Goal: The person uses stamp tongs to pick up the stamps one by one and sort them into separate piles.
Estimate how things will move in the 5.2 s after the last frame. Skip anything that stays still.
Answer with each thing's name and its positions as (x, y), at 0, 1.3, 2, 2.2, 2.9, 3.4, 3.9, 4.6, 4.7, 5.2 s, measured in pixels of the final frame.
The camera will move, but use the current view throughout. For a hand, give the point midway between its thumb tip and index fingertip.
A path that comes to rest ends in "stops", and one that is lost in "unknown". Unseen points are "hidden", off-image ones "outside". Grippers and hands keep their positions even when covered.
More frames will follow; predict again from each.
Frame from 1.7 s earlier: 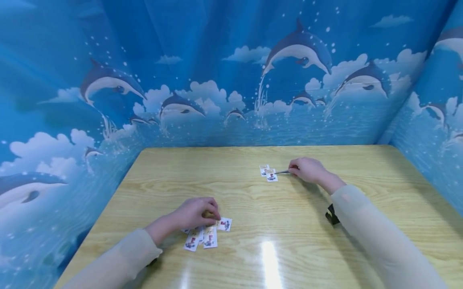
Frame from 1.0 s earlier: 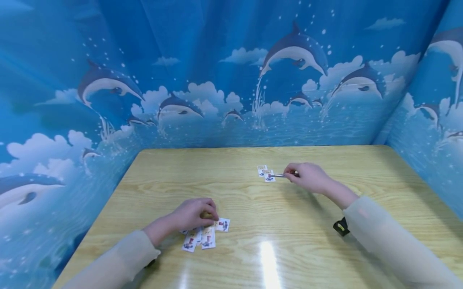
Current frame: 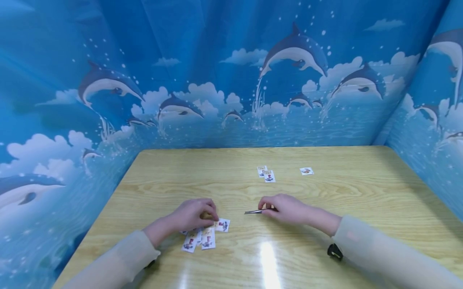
black stamp tongs: (256, 212) (236, 219) (236, 216) (240, 209) (259, 203) (259, 207) (256, 206) stops
white stamp with red and blue figure: (223, 226) (223, 226) (222, 222) (227, 214) (244, 205) (244, 207) (243, 210) (241, 212) stops
left hand: (215, 224) (215, 224) (216, 221) (218, 217) (233, 213) (234, 212) stops
right hand: (260, 212) (240, 219) (241, 216) (245, 210) (263, 204) (263, 208) (262, 207) (259, 207) stops

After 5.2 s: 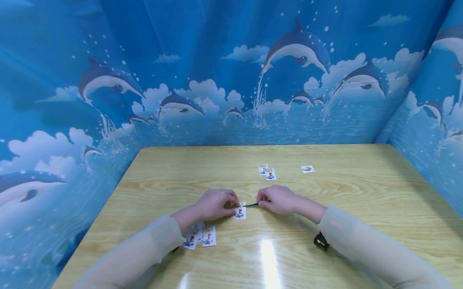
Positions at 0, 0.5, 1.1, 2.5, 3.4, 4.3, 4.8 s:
black stamp tongs: (254, 205) (256, 202) (269, 181) (279, 170) (256, 194) (226, 221) (223, 221)
white stamp with red and blue figure: (240, 210) (242, 209) (255, 187) (263, 175) stops
left hand: (238, 211) (233, 212) (210, 230) (209, 232) stops
right hand: (259, 205) (260, 202) (274, 183) (282, 172) (260, 195) (232, 221) (229, 221)

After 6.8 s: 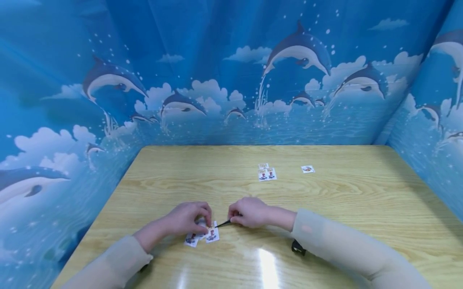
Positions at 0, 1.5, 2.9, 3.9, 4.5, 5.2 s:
black stamp tongs: (225, 223) (279, 180) (289, 171) (271, 179) (233, 209) (211, 224)
white stamp with red and blue figure: (212, 232) (264, 184) (276, 174) hidden (276, 174) (276, 174)
right hand: (231, 222) (285, 181) (293, 170) (275, 180) (239, 210) (217, 225)

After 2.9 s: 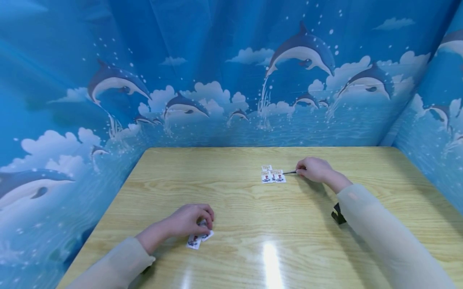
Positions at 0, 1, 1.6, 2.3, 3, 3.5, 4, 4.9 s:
black stamp tongs: (292, 173) (274, 181) (235, 211) (214, 226) (210, 229) (211, 226) (212, 225) (261, 181)
white stamp with red and blue figure: (194, 241) (194, 241) (194, 241) (194, 238) (194, 239) (199, 238) (201, 236) (247, 187)
right hand: (297, 172) (278, 182) (241, 212) (220, 228) (216, 228) (216, 225) (218, 224) (266, 182)

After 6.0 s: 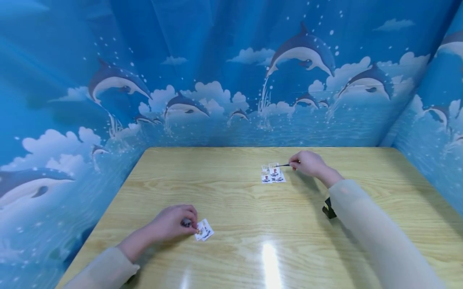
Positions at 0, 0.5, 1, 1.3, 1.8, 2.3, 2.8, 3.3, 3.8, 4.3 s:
black stamp tongs: (286, 165) (286, 166) (288, 165) (293, 164) (265, 179) (229, 215) (218, 230) (214, 229) (215, 229) (230, 214)
white stamp with orange picture: (203, 230) (203, 230) (203, 230) (203, 230) (203, 230) (202, 230) (202, 230) (202, 230) (202, 230) (214, 218)
right hand: (290, 166) (290, 165) (292, 165) (296, 165) (268, 181) (235, 216) (224, 230) (220, 229) (220, 228) (236, 213)

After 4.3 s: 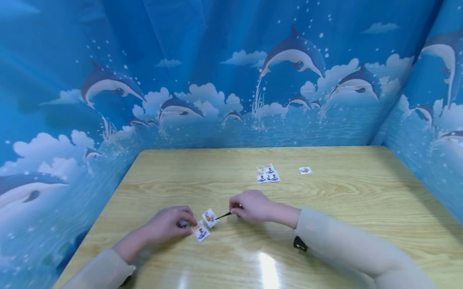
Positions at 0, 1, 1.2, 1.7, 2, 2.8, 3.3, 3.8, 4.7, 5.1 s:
black stamp tongs: (226, 214) (248, 211) (247, 211) (246, 212) (247, 214) (245, 207) (246, 211) (257, 202) (314, 180) (328, 169)
white stamp with orange picture: (210, 218) (235, 215) (234, 215) (233, 215) (234, 215) (233, 213) (233, 213) (244, 205) (299, 180) (314, 169)
left hand: (194, 229) (226, 220) (228, 218) (229, 216) (229, 216) (229, 217) (229, 217) (206, 220) (198, 232) (198, 233)
right hand: (232, 214) (253, 208) (252, 208) (252, 211) (252, 214) (250, 206) (250, 210) (263, 202) (318, 181) (332, 170)

